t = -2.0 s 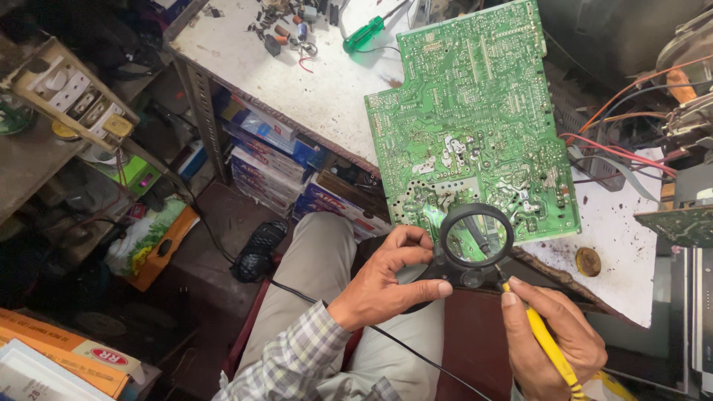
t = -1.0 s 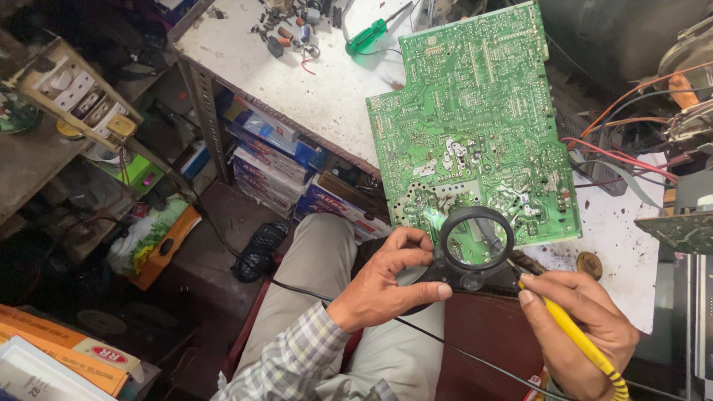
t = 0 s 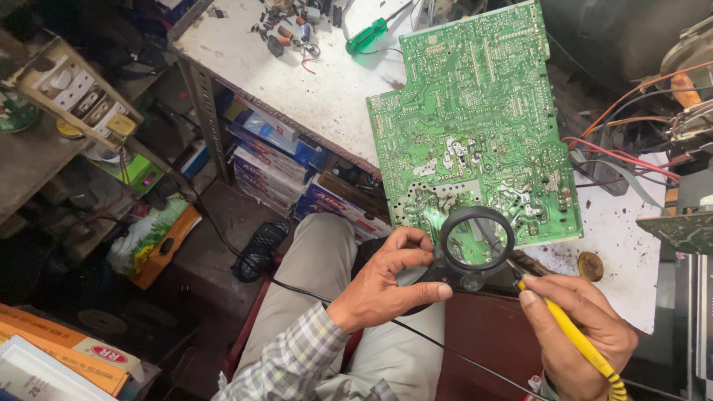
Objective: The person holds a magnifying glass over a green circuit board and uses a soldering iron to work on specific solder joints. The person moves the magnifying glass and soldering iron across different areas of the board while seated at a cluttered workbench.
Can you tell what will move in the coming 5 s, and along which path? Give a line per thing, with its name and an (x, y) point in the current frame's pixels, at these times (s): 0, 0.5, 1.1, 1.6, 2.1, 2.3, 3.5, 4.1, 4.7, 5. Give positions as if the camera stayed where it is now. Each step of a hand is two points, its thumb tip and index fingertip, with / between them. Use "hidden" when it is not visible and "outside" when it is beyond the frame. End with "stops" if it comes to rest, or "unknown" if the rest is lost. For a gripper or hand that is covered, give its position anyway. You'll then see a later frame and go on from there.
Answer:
yellow soldering iron: (554, 309) (554, 307) (573, 315) (540, 316) (528, 318) (528, 318) (539, 314) (548, 312) (548, 310) (555, 306)
right hand: (528, 295)/(536, 276) (530, 294)/(535, 275) (548, 293)/(552, 280) (519, 296)/(526, 282) (508, 297)/(516, 280) (507, 296)/(515, 279) (519, 291)/(525, 277) (529, 288)/(529, 274) (526, 285)/(529, 272) (527, 281)/(529, 265)

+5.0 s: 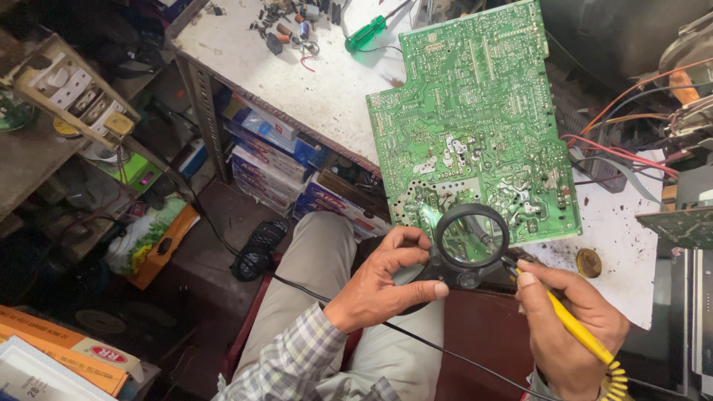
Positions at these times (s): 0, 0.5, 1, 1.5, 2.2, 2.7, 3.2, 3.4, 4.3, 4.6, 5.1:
yellow soldering iron: (555, 304) (554, 305) (551, 307) (552, 308) (538, 319) (544, 314) (555, 315) (559, 316) (549, 289) stops
left hand: (440, 295)/(428, 274) (440, 295)/(428, 274) (439, 295)/(428, 274) (440, 294)/(429, 274) (452, 294)/(446, 270) (452, 295)/(443, 272) (453, 293)/(447, 270) (453, 293)/(449, 269) (453, 292)/(446, 270) stops
right hand: (527, 279)/(529, 264) (531, 280)/(532, 266) (530, 281)/(530, 267) (531, 283)/(532, 270) (522, 296)/(530, 282) (526, 289)/(534, 275) (536, 289)/(541, 277) (542, 288)/(543, 277) (561, 281)/(550, 277) stops

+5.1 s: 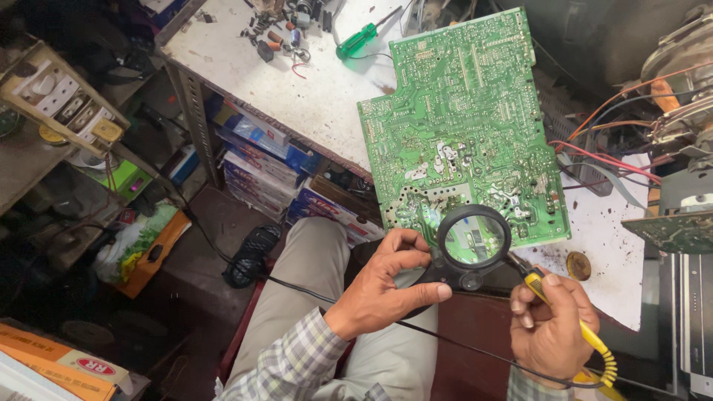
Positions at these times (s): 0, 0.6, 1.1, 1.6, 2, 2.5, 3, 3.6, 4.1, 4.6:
black magnifying glass: (471, 241) (471, 241) (466, 245) (463, 251) stops
yellow soldering iron: (541, 290) (551, 288) (554, 303) (535, 325) (526, 320) (527, 319) (527, 320) (528, 320) (508, 331) (516, 332)
left hand: (444, 297)/(435, 276) (443, 296)/(433, 276) (439, 301)/(433, 278) (436, 307)/(425, 285) stops
right hand: (553, 280)/(542, 278) (563, 275)/(550, 274) (566, 292)/(552, 288) (526, 305)/(526, 295) (514, 303)/(516, 292) (517, 302)/(519, 291) (516, 303)/(518, 291) (517, 302)/(519, 291) (491, 307)/(499, 292) (498, 307)/(507, 293)

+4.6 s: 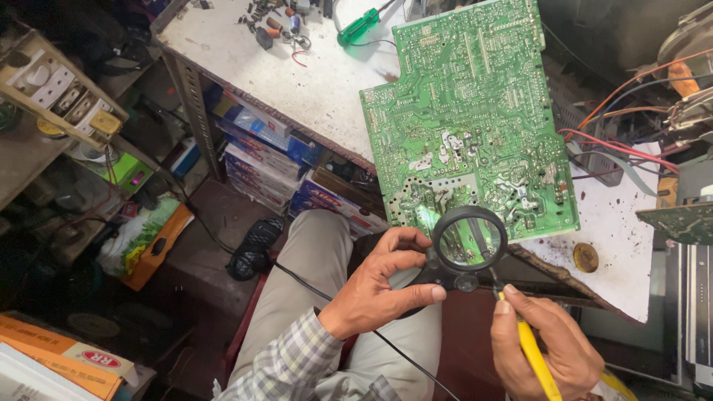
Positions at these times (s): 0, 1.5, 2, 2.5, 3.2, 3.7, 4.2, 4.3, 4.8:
yellow soldering iron: (521, 324) (544, 329) (525, 323) (505, 322) (511, 319) (540, 330) (531, 324) (531, 324) (512, 328)
right hand: (503, 299)/(512, 285) (529, 305)/(535, 294) (512, 300)/(518, 288) (488, 296)/(496, 281) (495, 294)/(503, 279) (524, 310)/(528, 298) (520, 307)/(523, 296) (520, 307)/(523, 296) (500, 309)/(506, 298)

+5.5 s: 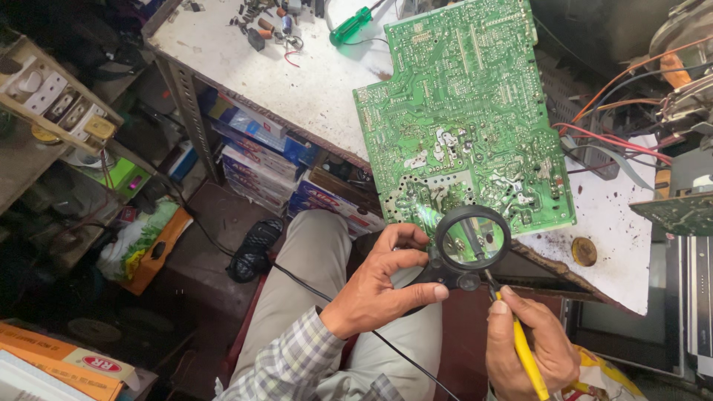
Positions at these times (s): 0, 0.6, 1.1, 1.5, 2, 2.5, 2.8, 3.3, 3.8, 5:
yellow soldering iron: (515, 323) (515, 322) (515, 322) (517, 322) (516, 321) (526, 318) (530, 314) (564, 294) (583, 272) (580, 271)
right hand: (504, 302)/(511, 291) (504, 301)/(511, 290) (503, 300)/(509, 290) (505, 300)/(511, 290) (505, 299)/(510, 288) (512, 294)/(517, 281) (515, 287)/(519, 274) (536, 273)/(538, 257) (553, 255)/(550, 241) (549, 256)/(546, 241)

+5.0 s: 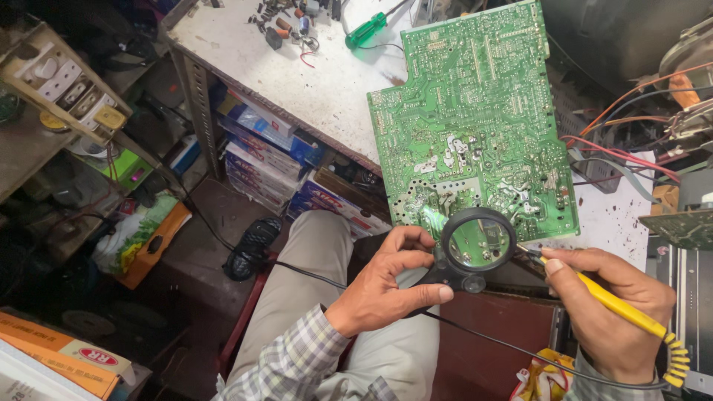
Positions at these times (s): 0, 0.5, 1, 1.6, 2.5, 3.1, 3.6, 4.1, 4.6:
yellow soldering iron: (586, 282) (586, 281) (585, 283) (585, 286) (586, 287) (579, 294) (579, 292) (572, 332) (547, 342)
right hand: (556, 266)/(554, 251) (557, 265)/(554, 251) (555, 266)/(553, 252) (554, 267)/(552, 254) (557, 269)/(556, 256) (552, 273)/(549, 263) (549, 272)/(547, 258) (562, 309)/(558, 301) (538, 317)/(534, 310)

